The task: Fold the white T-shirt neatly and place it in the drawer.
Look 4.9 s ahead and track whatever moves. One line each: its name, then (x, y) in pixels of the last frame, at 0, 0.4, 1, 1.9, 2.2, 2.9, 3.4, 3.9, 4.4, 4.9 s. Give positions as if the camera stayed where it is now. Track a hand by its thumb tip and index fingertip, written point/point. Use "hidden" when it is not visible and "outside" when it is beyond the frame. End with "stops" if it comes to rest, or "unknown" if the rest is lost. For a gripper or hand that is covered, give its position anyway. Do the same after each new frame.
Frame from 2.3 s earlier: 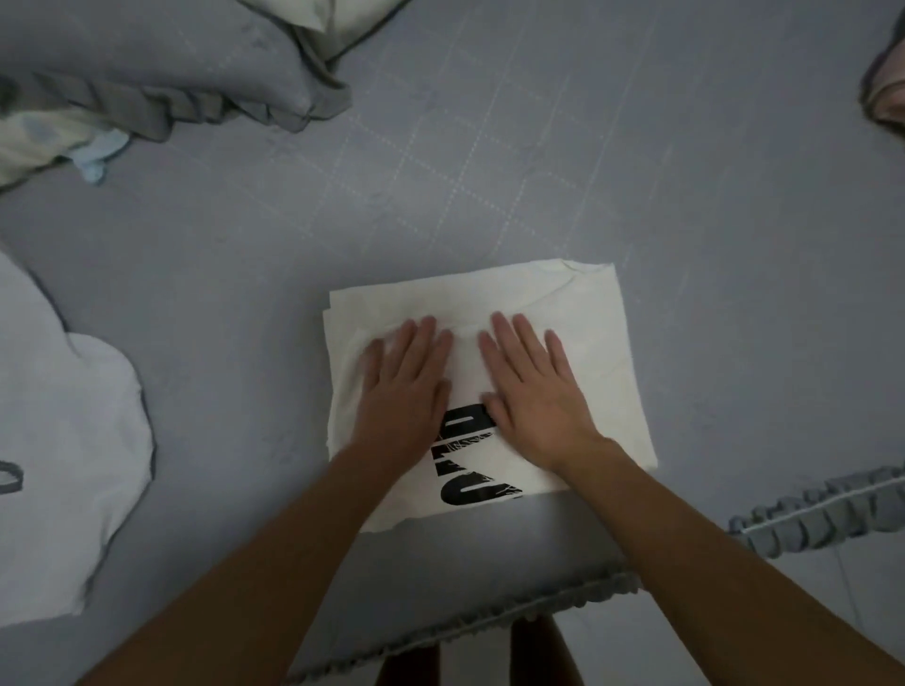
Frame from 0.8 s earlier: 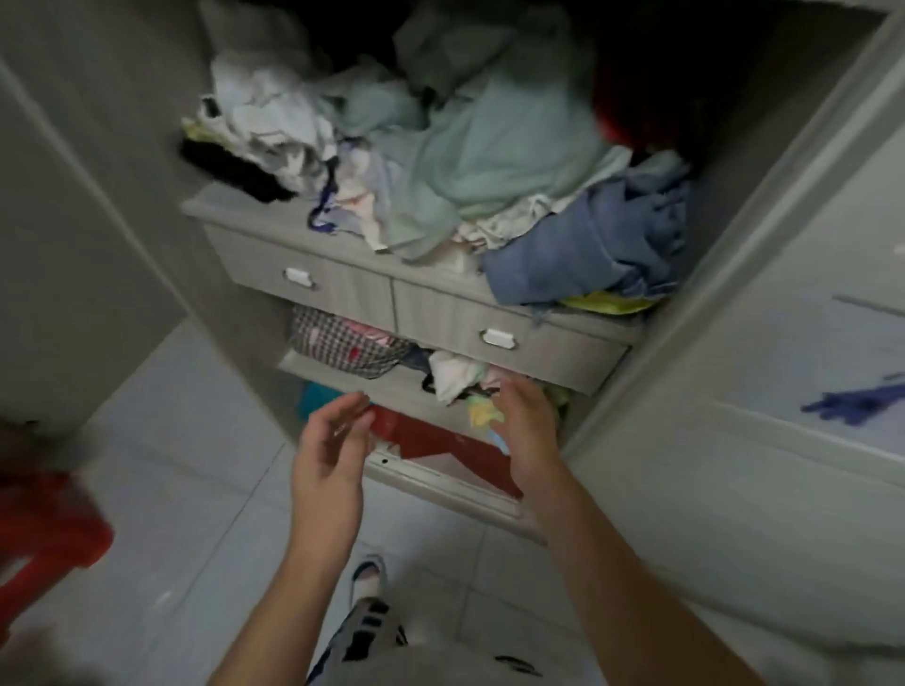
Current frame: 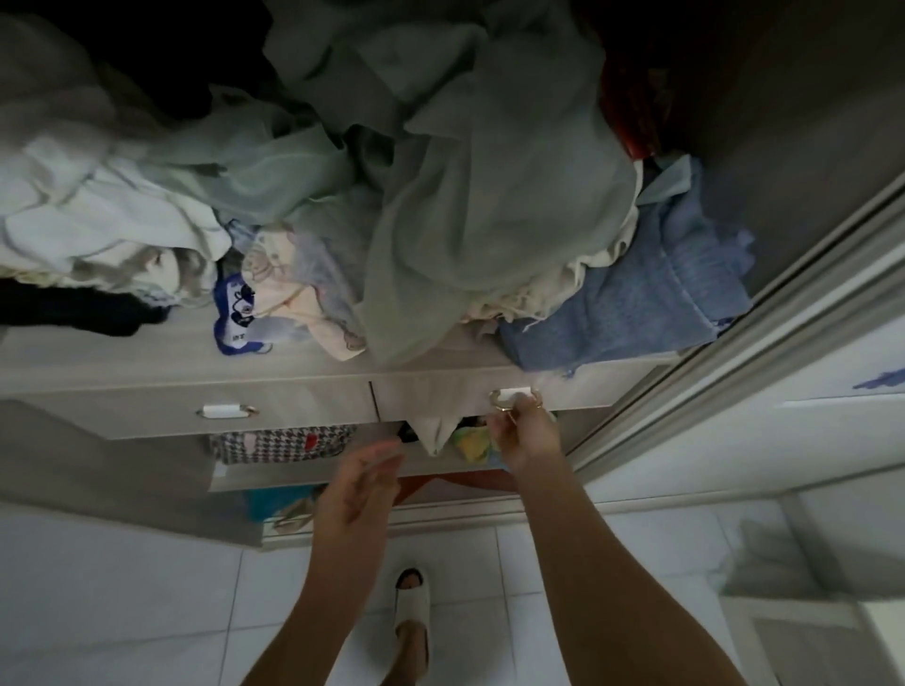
white T-shirt with black lettering: outside outside outside outside outside outside outside outside outside (537, 510)
light wooden drawer: (516, 388) (526, 434) (538, 515) hidden hidden hidden hidden hidden (502, 541) (502, 541)
left hand: (394, 463)/(401, 447) (378, 604)/(389, 575) outside/(578, 682) outside outside outside outside outside outside (425, 580)/(433, 561)
right hand: (508, 406)/(512, 397) (536, 502)/(537, 480) outside unknown

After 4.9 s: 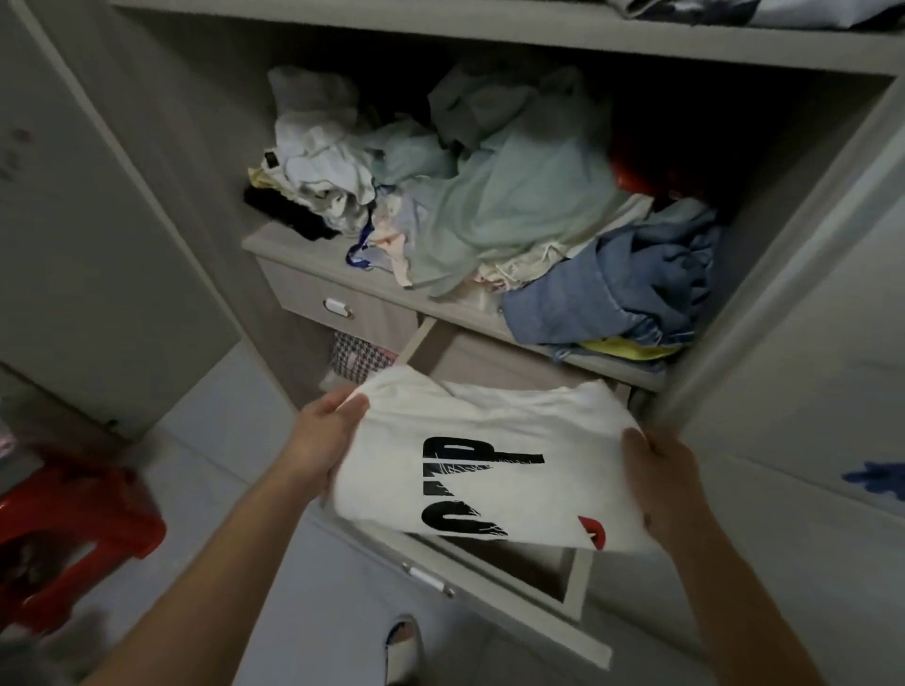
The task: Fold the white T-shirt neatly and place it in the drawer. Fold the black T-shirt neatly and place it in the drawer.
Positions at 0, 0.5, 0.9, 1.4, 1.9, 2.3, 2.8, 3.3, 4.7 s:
white T-shirt with black lettering: (488, 460) (484, 442) (483, 445) (499, 412) (493, 420) (501, 407) (491, 419) (473, 416) hidden
left hand: (363, 400)/(375, 396) (426, 392)/(424, 362) (465, 453)/(460, 405) (482, 407)/(478, 368) (464, 476)/(472, 438) (448, 552)/(480, 490) (433, 502)/(447, 467) (470, 503)/(483, 491) unknown
right hand: (631, 434)/(616, 441) (572, 453)/(587, 440) (499, 468)/(549, 446) (512, 421)/(561, 398) (467, 449)/(517, 416) (478, 422)/(526, 390) (492, 479)/(538, 453) (541, 557)/(573, 534) unknown

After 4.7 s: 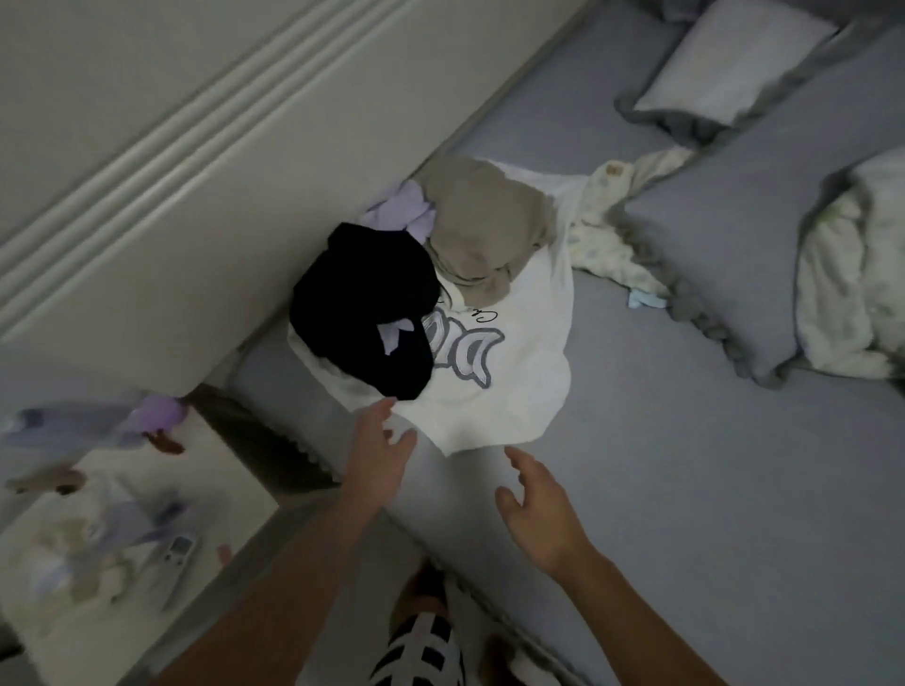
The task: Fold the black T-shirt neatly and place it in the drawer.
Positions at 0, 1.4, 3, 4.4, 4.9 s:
black T-shirt: (365, 304) (653, 485) (825, 552) (774, 550) (742, 551)
left hand: (414, 432)/(399, 402) (564, 474)/(560, 468) (583, 460)/(600, 453) (676, 387)/(685, 380) (674, 405)/(668, 398)
right hand: (502, 488)/(509, 446) (747, 571)/(749, 548) outside (882, 566)/(901, 549) (832, 520)/(841, 513)

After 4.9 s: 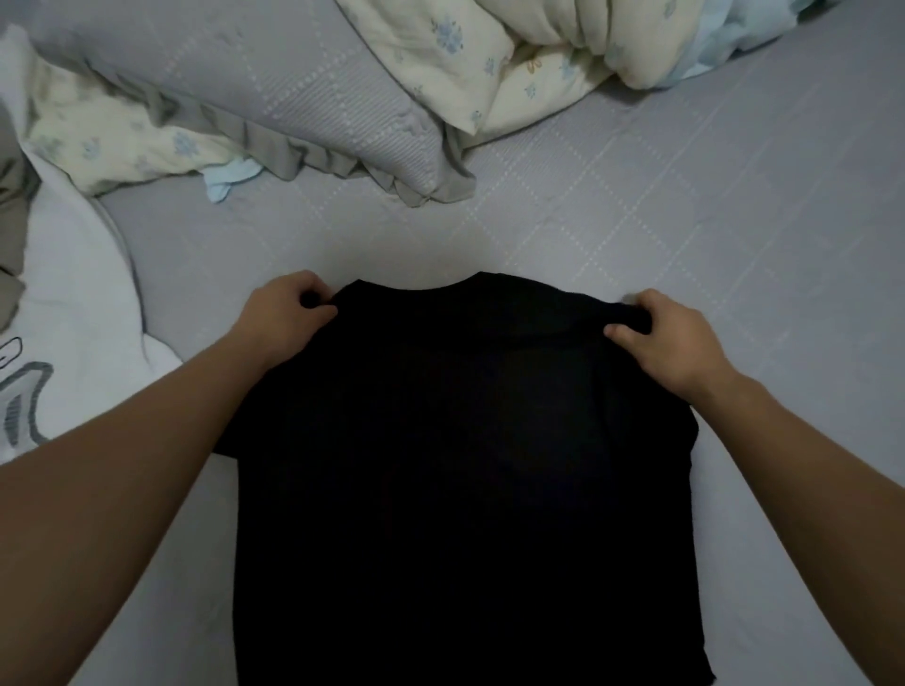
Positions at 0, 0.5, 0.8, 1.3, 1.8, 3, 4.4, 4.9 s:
black T-shirt: (467, 488) (479, 441) (479, 438) (476, 422) (470, 391) (469, 470) (473, 536) (474, 498)
left hand: (336, 307)/(329, 300) (345, 275)/(298, 270) (253, 312)/(249, 321) (364, 239)/(347, 233) (342, 263)/(312, 219) (299, 578)/(282, 581) (293, 543)/(254, 522) (378, 302)/(367, 268)
right hand: (605, 328)/(619, 308) (631, 281)/(649, 258) (604, 271)/(607, 261) (568, 251)/(576, 263) (623, 233)/(640, 234) (702, 470)/(695, 470) (705, 652)/(738, 632) (622, 329)/(634, 326)

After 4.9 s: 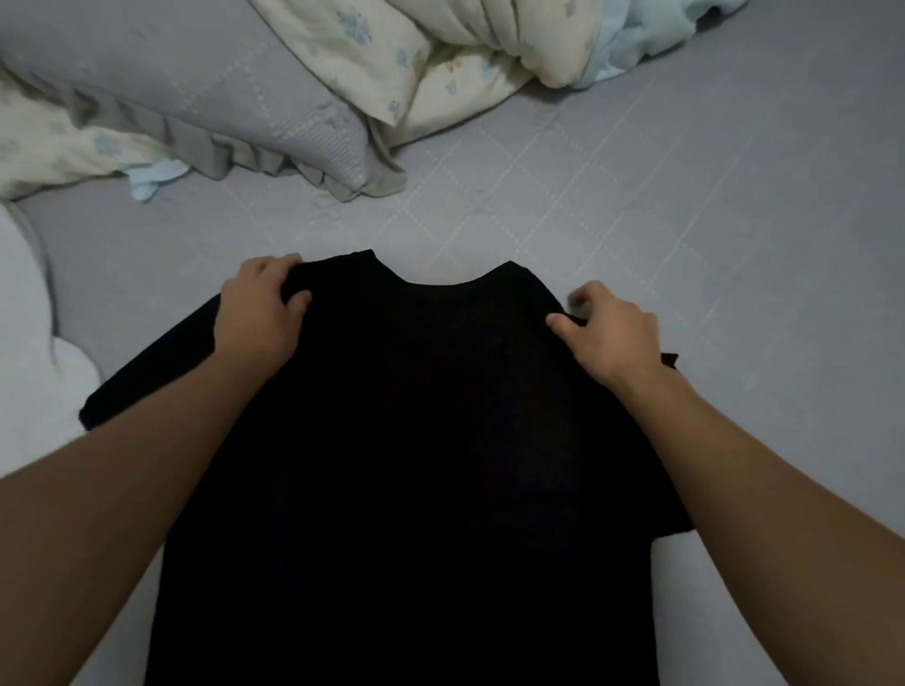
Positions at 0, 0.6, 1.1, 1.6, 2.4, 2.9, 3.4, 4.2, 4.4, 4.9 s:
black T-shirt: (410, 495) (411, 436) (410, 452) (424, 453) (405, 465) (419, 491) (418, 516) (424, 519) (416, 527) (408, 474)
left hand: (306, 294)/(295, 262) (337, 295)/(309, 249) (389, 448)/(369, 384) (186, 338)/(155, 329) (195, 550)/(174, 571) outside outside outside outside (354, 414)/(350, 354)
right hand: (553, 311)/(567, 309) (628, 296)/(681, 289) (738, 359)/(735, 368) (731, 383)/(728, 387) (604, 596)/(604, 598) outside outside outside outside (400, 431)/(411, 366)

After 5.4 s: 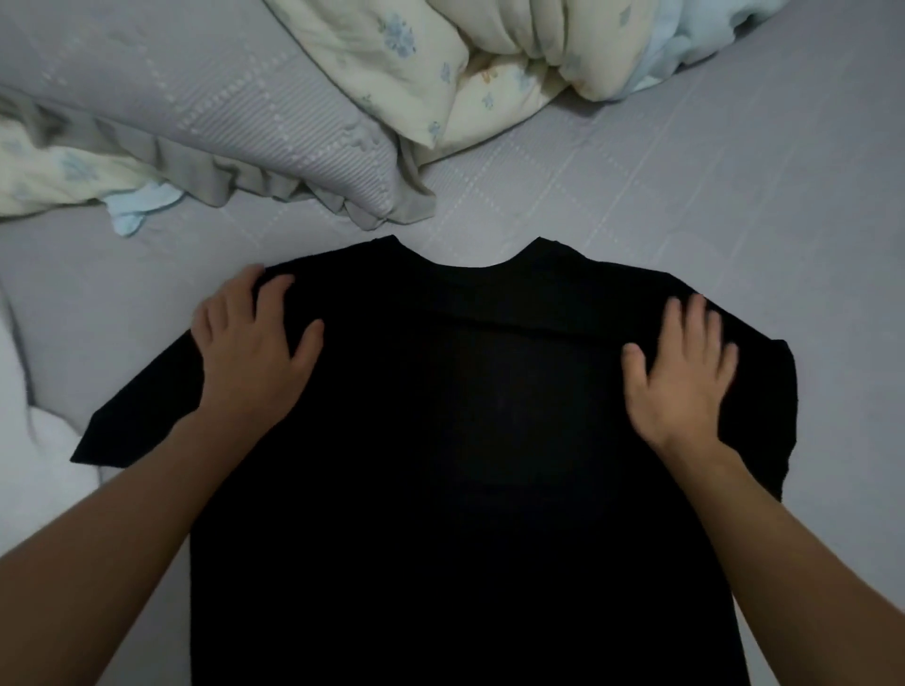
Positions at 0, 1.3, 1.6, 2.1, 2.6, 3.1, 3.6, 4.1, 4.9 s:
black T-shirt: (460, 495) (475, 494) (475, 513) (474, 542) (475, 553) (480, 548) (484, 529) (486, 507) (480, 490)
left hand: (316, 322)/(284, 281) (413, 396)/(382, 341) (293, 499)/(255, 444) outside outside outside (96, 355)/(108, 373) (85, 380)/(96, 367) (181, 312)/(168, 314)
right hand: (634, 344)/(677, 303) (612, 435)/(639, 369) (728, 428)/(756, 376) outside/(753, 677) outside outside (561, 520)/(625, 472) (546, 513)/(618, 475) (543, 513)/(615, 475)

